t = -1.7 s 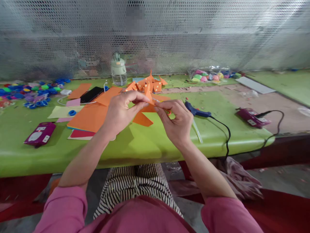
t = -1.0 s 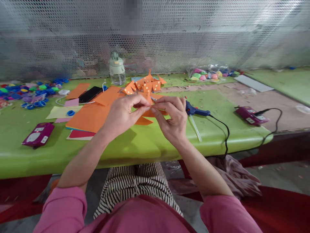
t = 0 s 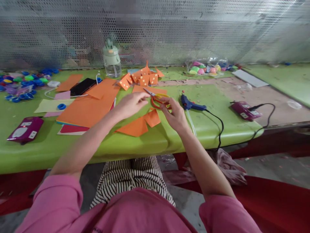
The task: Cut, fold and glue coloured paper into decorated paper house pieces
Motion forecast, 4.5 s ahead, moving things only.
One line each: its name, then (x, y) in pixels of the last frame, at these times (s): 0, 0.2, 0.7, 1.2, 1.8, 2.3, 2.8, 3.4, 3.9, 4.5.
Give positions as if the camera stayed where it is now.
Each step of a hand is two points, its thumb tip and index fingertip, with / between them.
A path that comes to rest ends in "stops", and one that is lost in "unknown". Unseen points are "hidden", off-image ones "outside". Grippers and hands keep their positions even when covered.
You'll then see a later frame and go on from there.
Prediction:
folded plain orange paper piece: (141, 124) (141, 124) (133, 107) (141, 106) (139, 120) (138, 117) stops
left hand: (145, 102)/(150, 98) (127, 117)/(123, 116) (122, 106)/(119, 97) (136, 106)/(136, 106) (130, 135)/(132, 132) (133, 133)/(132, 129) (133, 131)/(131, 133) (129, 132)/(131, 127) (133, 139)/(137, 131) (134, 138)/(137, 130)
right hand: (161, 105)/(159, 101) (157, 106)/(154, 103) (129, 106)/(127, 105) (143, 109)/(138, 108) (146, 138)/(140, 136) (144, 128)/(143, 127) (145, 130)/(145, 130) (145, 129)/(146, 130) (144, 129)/(146, 130) (145, 129)/(145, 126)

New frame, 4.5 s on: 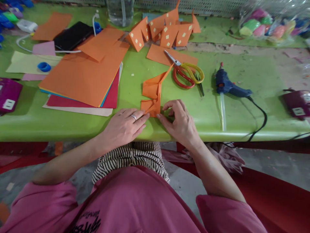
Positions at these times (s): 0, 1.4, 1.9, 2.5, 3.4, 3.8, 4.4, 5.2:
folded plain orange paper piece: (153, 96) (153, 88) (152, 90) (153, 96) (170, 106) (159, 102) (158, 103) (152, 100)
left hand: (144, 124)/(148, 114) (134, 88)/(132, 85) (134, 89)/(133, 87) (147, 89)/(148, 90) (150, 91)/(151, 84) (150, 86)/(149, 84) (146, 86)/(151, 83) (145, 88)/(149, 90)
right hand: (159, 114)/(161, 110) (170, 79)/(169, 90) (165, 88)/(166, 84) (153, 82)/(151, 87) (161, 82)/(162, 85) (156, 86)/(160, 86) (153, 85)/(152, 87) (151, 85)/(147, 82)

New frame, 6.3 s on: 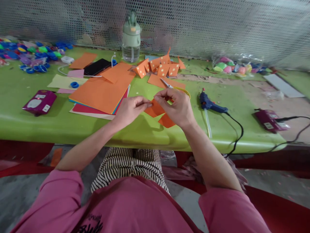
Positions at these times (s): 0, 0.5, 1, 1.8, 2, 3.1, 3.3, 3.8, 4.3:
folded plain orange paper piece: (159, 112) (160, 116) (148, 99) (148, 95) (147, 92) stops
left hand: (152, 103)/(151, 105) (150, 108)/(148, 108) (136, 99)/(134, 94) (137, 93)/(136, 93) (137, 88)/(136, 88) (127, 76)/(127, 76) (126, 76)/(128, 77) (98, 88)/(99, 90) (82, 94)/(86, 90)
right hand: (157, 97)/(154, 99) (151, 102)/(151, 105) unknown

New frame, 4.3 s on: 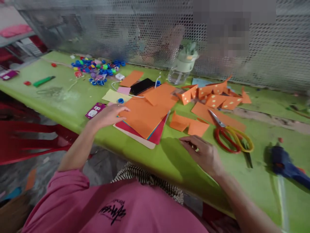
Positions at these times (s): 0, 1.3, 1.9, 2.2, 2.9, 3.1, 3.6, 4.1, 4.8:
pale yellow paper sheet: (114, 97) (117, 96) (110, 90) (112, 97) (112, 97) (112, 97) (118, 98) (109, 91) (177, 153)
stack of coloured paper sheets: (144, 116) (144, 110) (139, 114) (141, 115) (141, 113) (140, 111) (141, 118) stops
left hand: (124, 116)/(128, 111) (109, 90)/(109, 90) (103, 82)/(101, 73) (129, 130)/(137, 117) (142, 129)/(142, 128) (141, 123)/(140, 123) (112, 96)/(113, 92) (106, 87)/(106, 85) (165, 135)/(168, 130)
right hand: (183, 142)/(180, 142) (153, 128)/(151, 131) (143, 133)/(143, 130) (157, 134)/(156, 130) (158, 128)/(157, 123) (159, 133)/(158, 128) (150, 149)/(147, 145) (154, 158)/(150, 153) (192, 166)/(187, 158)

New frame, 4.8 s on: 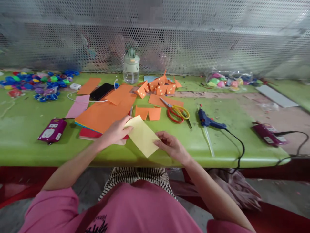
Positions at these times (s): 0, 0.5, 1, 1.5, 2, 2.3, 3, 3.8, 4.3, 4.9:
pale yellow paper sheet: (143, 136) (144, 136) (143, 135) (144, 138) (150, 135) (154, 139) (147, 131) (102, 94) (108, 104) (105, 104)
light blue paper sheet: (150, 78) (150, 78) (150, 78) (150, 78) (150, 78) (150, 78) (150, 78) (150, 78) (148, 81) (144, 89)
left hand: (131, 126)/(133, 121) (122, 123)/(124, 119) (146, 153)/(144, 149) (143, 151)/(144, 152) (144, 147)/(142, 149) (145, 147)/(143, 149) (142, 148)/(143, 148) (102, 106)/(103, 107) (115, 118)/(113, 115) (114, 117)/(111, 114)
right hand: (154, 141)/(152, 137) (156, 138)/(154, 140) (154, 149)/(152, 143) (156, 150)/(153, 150) (155, 148)/(152, 149) (155, 149)/(152, 149) (153, 149)/(149, 148) (159, 90)/(157, 92) (144, 79)/(147, 77) (155, 90)/(155, 93)

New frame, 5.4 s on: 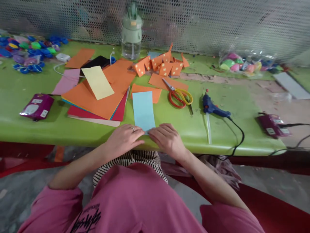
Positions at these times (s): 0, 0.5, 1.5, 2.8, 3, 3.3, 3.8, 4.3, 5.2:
light blue paper sheet: (144, 111) (142, 117) (144, 103) (146, 108) (147, 109) (148, 104) (147, 111) (149, 102) (145, 113)
left hand: (145, 140)/(144, 134) (141, 136)/(139, 136) (140, 126)/(138, 127) (137, 123)/(135, 124) (136, 122)/(134, 124) (137, 122)/(134, 123) (137, 122)/(134, 124) (142, 128)/(147, 127) (140, 129)/(146, 126)
right hand: (150, 134)/(147, 134) (151, 136)/(149, 137) (150, 126)/(150, 127) (151, 126)/(152, 127) (151, 126)/(152, 127) (150, 125)/(152, 127) (153, 127)/(155, 128) (154, 127)/(154, 125) (155, 128)/(153, 126)

